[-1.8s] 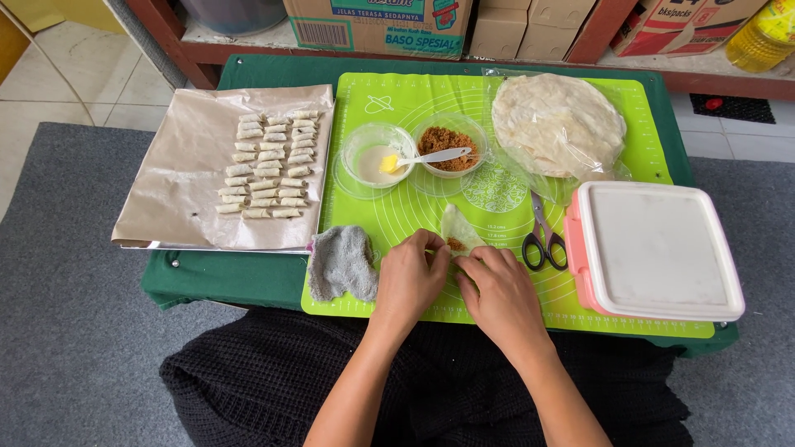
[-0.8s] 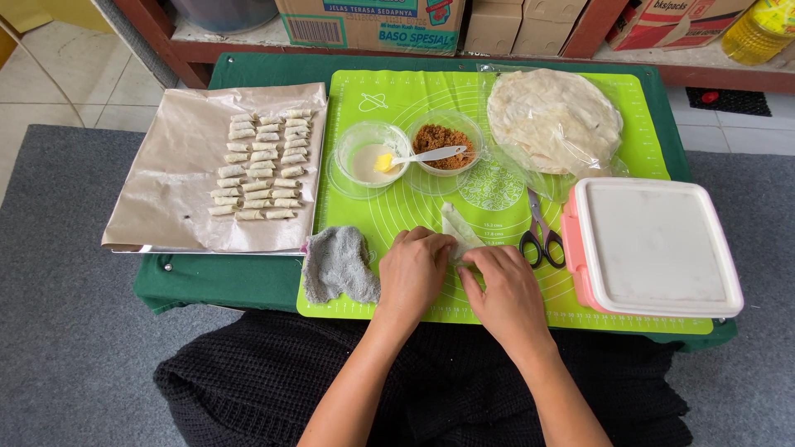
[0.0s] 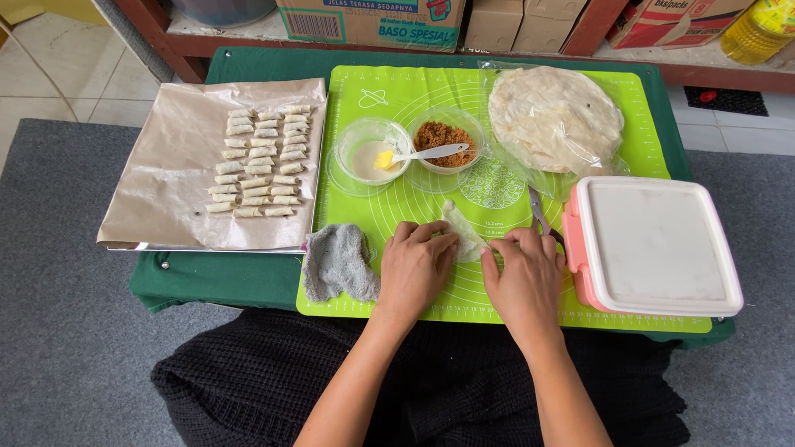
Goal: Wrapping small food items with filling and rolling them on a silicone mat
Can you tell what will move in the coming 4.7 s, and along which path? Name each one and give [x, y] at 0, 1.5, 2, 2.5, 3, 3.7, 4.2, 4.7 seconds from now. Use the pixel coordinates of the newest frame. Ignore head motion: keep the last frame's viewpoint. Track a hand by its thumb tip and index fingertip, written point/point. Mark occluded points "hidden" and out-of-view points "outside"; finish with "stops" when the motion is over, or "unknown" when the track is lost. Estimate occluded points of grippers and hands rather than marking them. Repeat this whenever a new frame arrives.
small filled spring roll wrapper: [462, 236] [453, 222] [451, 220] [453, 226] stops
left hand: [450, 247]/[455, 240] [448, 241]/[450, 235] [445, 246]/[454, 236] [445, 245]/[447, 232] [445, 248]/[448, 226] [440, 251]/[451, 239] stops
right hand: [485, 252]/[493, 249] [464, 253]/[456, 246] [464, 254]/[464, 249] [469, 252]/[468, 249] [467, 253]/[466, 245] [464, 250]/[468, 237] [475, 251]/[460, 250] [473, 250]/[463, 253]

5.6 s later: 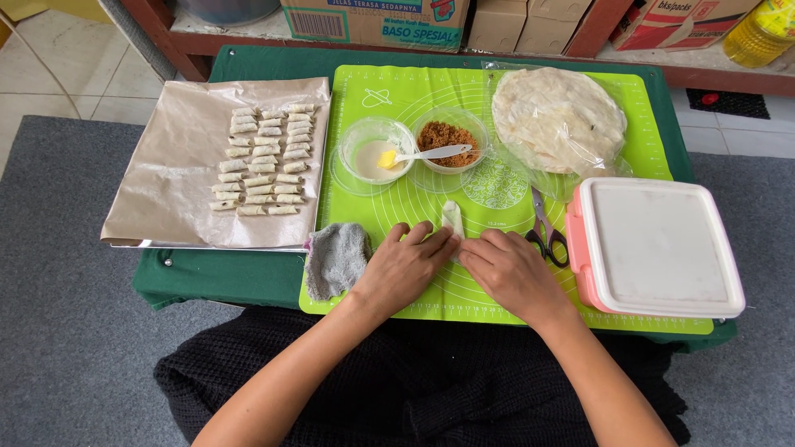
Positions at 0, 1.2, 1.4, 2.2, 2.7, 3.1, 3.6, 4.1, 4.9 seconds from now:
left hand: [437, 258]/[452, 244] [448, 250]/[444, 249] [448, 251]/[445, 248] [449, 246]/[448, 238] [448, 247]/[451, 244] [448, 246]/[449, 245] [450, 243]/[451, 239] stops
right hand: [463, 258]/[465, 258] [460, 258]/[461, 245] [461, 258]/[461, 244] [465, 248]/[465, 246] [467, 245]/[460, 242] [461, 251]/[459, 246] [465, 240]/[458, 239] stops

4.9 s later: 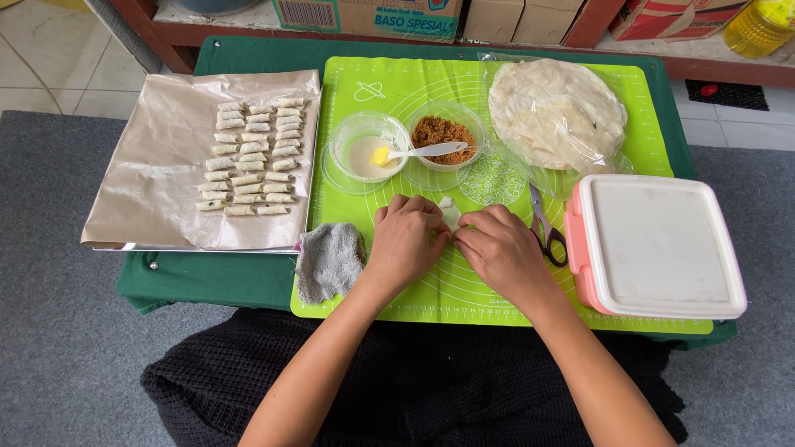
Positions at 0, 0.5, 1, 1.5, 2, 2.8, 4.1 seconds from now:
small filled spring roll wrapper: [450, 217] [450, 217] [452, 216] [450, 212] [445, 216] [440, 218] [434, 223]

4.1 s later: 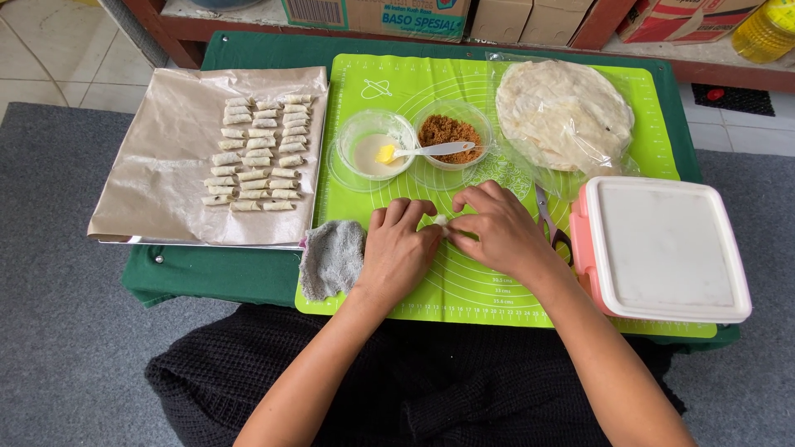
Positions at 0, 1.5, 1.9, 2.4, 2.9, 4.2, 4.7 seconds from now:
left hand: [439, 233]/[434, 235] [437, 229]/[437, 226] [438, 228]/[436, 225] [436, 228]/[435, 225] [437, 222]/[438, 220] [444, 212]/[437, 212] [444, 214]/[435, 210]
right hand: [454, 234]/[454, 231] [455, 231]/[455, 225] [450, 228]/[456, 224] [450, 227]/[458, 225] [451, 223]/[457, 221] [448, 218]/[455, 212] [447, 218]/[458, 212]

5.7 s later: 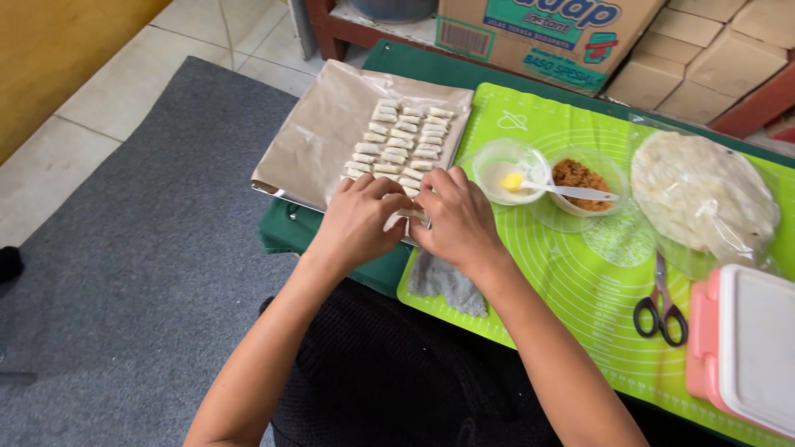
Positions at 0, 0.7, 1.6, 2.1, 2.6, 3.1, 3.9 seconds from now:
small filled spring roll wrapper: [412, 214] [350, 192] stops
grey cloth: [445, 281] [445, 281] [445, 281] [445, 281] [448, 271] [547, 266] [559, 284]
left hand: [401, 223]/[404, 211] [334, 197]/[339, 186] [330, 195]/[339, 185] [371, 222]/[368, 211] [423, 264]/[413, 263] [525, 263]/[511, 257] [549, 257]/[550, 261]
right hand: [410, 215]/[424, 209] [349, 200]/[354, 188] [347, 200]/[353, 190] [389, 210]/[396, 192] [455, 258]/[467, 257] [568, 252]/[580, 248] [573, 266]/[563, 253]

